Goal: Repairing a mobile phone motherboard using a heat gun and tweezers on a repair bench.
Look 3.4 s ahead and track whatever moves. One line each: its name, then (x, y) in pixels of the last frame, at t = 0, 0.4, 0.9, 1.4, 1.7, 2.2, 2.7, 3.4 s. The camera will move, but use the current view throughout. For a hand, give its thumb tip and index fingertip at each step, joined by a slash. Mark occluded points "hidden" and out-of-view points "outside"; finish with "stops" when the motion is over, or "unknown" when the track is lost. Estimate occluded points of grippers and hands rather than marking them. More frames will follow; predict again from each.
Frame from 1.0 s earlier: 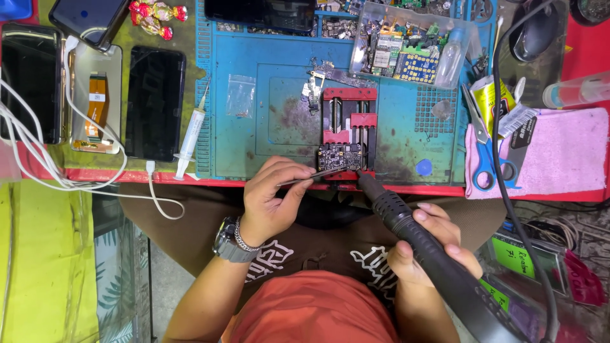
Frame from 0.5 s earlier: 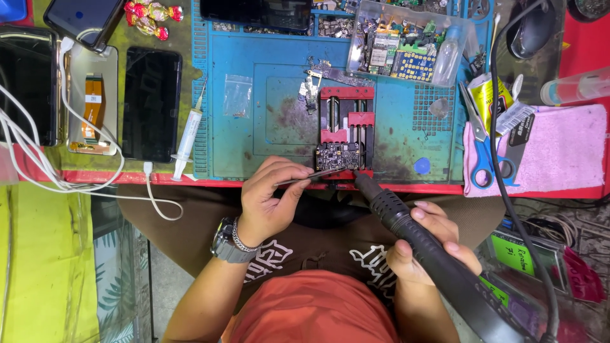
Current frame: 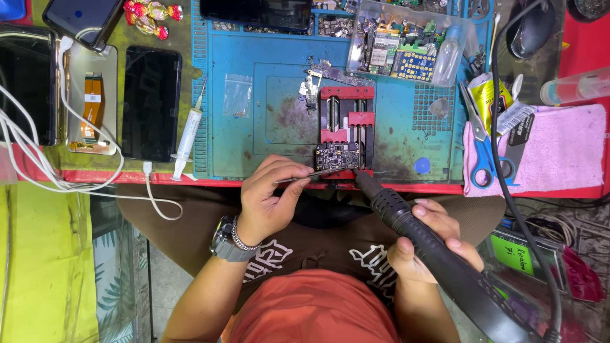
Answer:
black heat gun: (455, 273) (471, 256) (493, 180) (489, 181) (487, 179) (485, 182) (486, 186) (485, 187)
right hand: (404, 245)/(452, 246) (417, 238)/(470, 233) (444, 169)/(482, 161) (443, 171)/(480, 163) (439, 170)/(479, 162) (434, 172)/(476, 165) (439, 173)/(480, 167) (436, 177)/(479, 169)

